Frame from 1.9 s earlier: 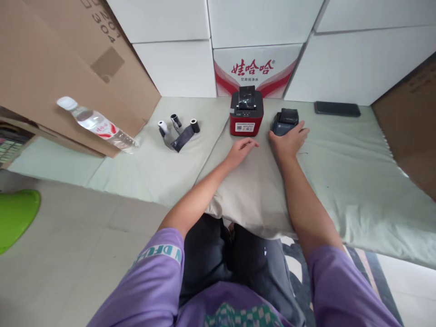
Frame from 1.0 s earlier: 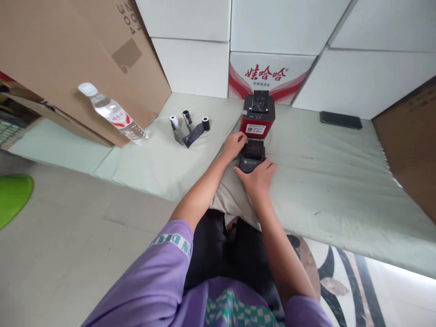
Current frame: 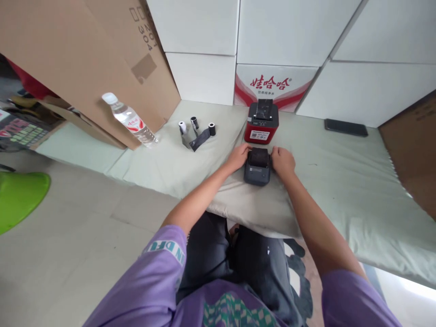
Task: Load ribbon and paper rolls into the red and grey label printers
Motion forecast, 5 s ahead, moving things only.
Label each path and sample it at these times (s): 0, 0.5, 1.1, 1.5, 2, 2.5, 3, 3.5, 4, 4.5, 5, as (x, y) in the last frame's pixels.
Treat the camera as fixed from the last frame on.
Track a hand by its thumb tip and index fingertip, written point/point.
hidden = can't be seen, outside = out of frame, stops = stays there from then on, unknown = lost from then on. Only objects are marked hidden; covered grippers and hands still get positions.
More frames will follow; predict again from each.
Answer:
left hand: (248, 149)/(253, 150) (247, 161)/(256, 150) (246, 164)/(255, 151) (245, 165)/(256, 147) (251, 159)/(254, 151) (249, 148)/(244, 150) (251, 148)/(251, 151) (246, 143)/(247, 152) (247, 143)/(246, 153) (245, 140)/(245, 152) (244, 139)/(244, 151)
right hand: (276, 148)/(273, 157) (274, 145)/(274, 155) (272, 145)/(266, 155) (276, 144)/(268, 152) (277, 143)/(268, 152) (271, 145)/(270, 151) (270, 149)/(265, 152) (260, 163)/(259, 153) (258, 157)/(257, 159) (259, 163)/(257, 162) (260, 161)/(262, 155)

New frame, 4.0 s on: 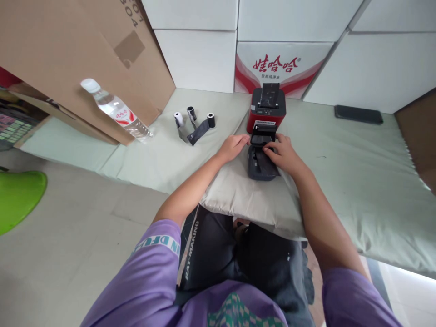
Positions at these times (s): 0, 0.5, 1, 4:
black ribbon roll: (262, 152) (263, 152) (266, 150) (290, 131)
left hand: (250, 135)/(249, 146) (248, 132)/(248, 144) (248, 131)/(247, 143) outside
right hand: (263, 150)/(261, 152) (263, 157)/(261, 156) (265, 154)/(266, 148) (286, 134)/(287, 128)

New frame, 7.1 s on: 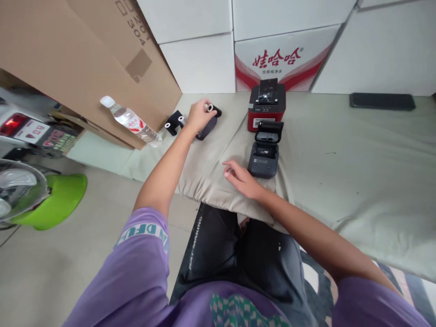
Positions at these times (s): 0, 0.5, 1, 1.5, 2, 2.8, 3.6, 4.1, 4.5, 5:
small grey label printer: (264, 156) (264, 156) (264, 156) (264, 156) (264, 156) (268, 143) (265, 159) stops
black ribbon roll: (214, 110) (266, 146) (270, 146) (268, 148) (269, 149) hidden hidden hidden hidden hidden
left hand: (218, 113)/(214, 107) (261, 151)/(257, 140) (262, 148)/(263, 143) (259, 151)/(260, 144) (257, 153)/(259, 149) (259, 161)/(263, 158) (256, 157)/(255, 150) (251, 152)/(255, 140) (246, 156)/(259, 149) (246, 156)/(253, 141)
right hand: (224, 174)/(221, 167) (222, 176)/(221, 171) (221, 177)/(221, 173) (219, 176)/(219, 171) (222, 177)/(224, 176) (252, 167)/(250, 157) (274, 134)/(273, 141) (274, 142)/(273, 133) (268, 145)/(264, 135) (271, 142)/(269, 141)

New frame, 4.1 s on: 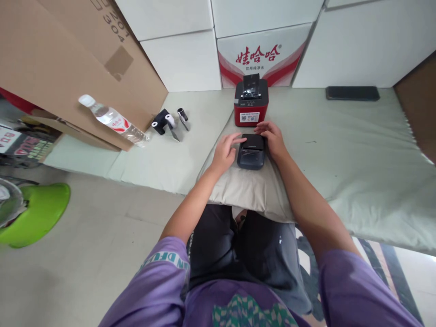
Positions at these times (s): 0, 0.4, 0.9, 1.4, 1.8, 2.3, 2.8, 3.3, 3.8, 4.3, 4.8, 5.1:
left hand: (239, 145)/(242, 134) (235, 150)/(247, 142) (235, 150)/(241, 136) (237, 147)/(242, 140) (237, 147)/(239, 149) (237, 146)/(239, 149) (237, 144)/(239, 148) (237, 144)/(239, 148) (237, 144)/(238, 149) (237, 145)/(238, 149) (236, 147)/(240, 149) (235, 148)/(241, 145)
right hand: (260, 135)/(258, 127) (254, 138)/(250, 129) (257, 135)/(255, 134) (256, 136)/(252, 138) (255, 135)/(251, 138) (255, 135)/(251, 139) (256, 136)/(252, 138) (257, 137)/(253, 137) (259, 138)/(256, 137) (260, 138)/(258, 135) (260, 154)/(263, 138) (260, 156)/(264, 139)

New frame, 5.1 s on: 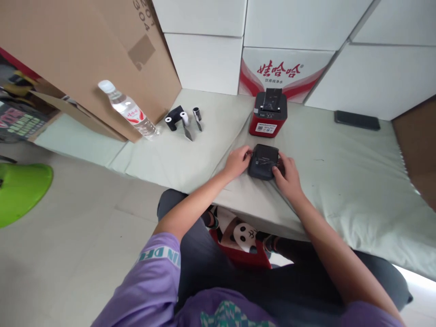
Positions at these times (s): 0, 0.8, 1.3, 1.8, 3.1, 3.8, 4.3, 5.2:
small grey label printer: (264, 162) (264, 159) (296, 136) (300, 131) stops
red and black label printer: (268, 114) (268, 114) (268, 114) (268, 114) (268, 119) (267, 149) stops
left hand: (247, 155)/(253, 154) (245, 160)/(255, 155) (245, 160)/(250, 151) (247, 160)/(251, 153) (262, 124)/(255, 112) (252, 160)/(248, 143) (250, 160)/(251, 148) (250, 159)/(248, 151)
right hand: (273, 168)/(277, 151) (248, 164)/(285, 154) (279, 145)/(318, 138) (287, 137)/(329, 127) (267, 139)/(283, 119) (265, 179)/(281, 159) stops

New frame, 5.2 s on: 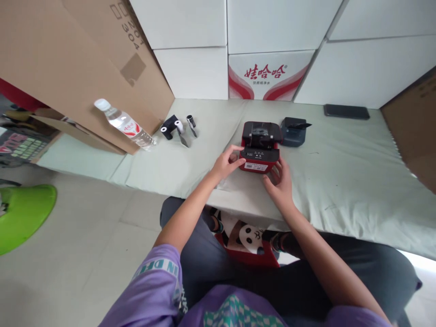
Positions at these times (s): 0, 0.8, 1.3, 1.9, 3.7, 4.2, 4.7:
black ribbon roll: hidden hidden hidden hidden (202, 104) (208, 117) (205, 120)
right hand: (262, 175)/(276, 156) (274, 136)/(271, 132) (262, 140)/(254, 141) (262, 141)/(256, 141) (205, 111)/(208, 104) (208, 119)/(213, 117) (203, 186)/(208, 181)

